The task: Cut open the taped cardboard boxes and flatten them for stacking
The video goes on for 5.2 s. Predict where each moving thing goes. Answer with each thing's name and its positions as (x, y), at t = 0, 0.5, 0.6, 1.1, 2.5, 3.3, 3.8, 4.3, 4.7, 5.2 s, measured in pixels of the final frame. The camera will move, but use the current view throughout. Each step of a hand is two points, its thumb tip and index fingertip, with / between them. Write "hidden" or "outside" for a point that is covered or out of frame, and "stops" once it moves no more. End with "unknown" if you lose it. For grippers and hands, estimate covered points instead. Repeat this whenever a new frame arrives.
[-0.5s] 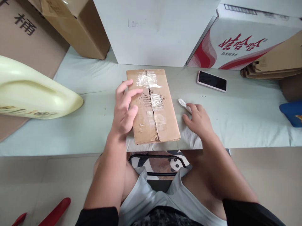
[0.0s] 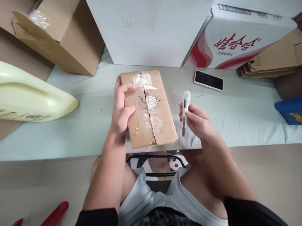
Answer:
small taped cardboard box: (149, 109) (160, 116) (163, 121) (165, 125) (175, 131) stops
white utility knife: (185, 113) (202, 111) (209, 108) (225, 116) (239, 117) (198, 129) stops
left hand: (134, 104)/(134, 89) (148, 112)/(148, 102) (151, 116)/(151, 107) (151, 118)/(155, 111) (161, 125)/(165, 117) stops
right hand: (184, 113)/(178, 109) (201, 113)/(194, 110) (209, 109)/(201, 105) (201, 107)/(201, 111) (218, 101)/(198, 101) (178, 114)/(177, 111) (177, 115)/(175, 111) (175, 115)/(174, 111) (178, 116)/(176, 113) (177, 115)/(173, 109)

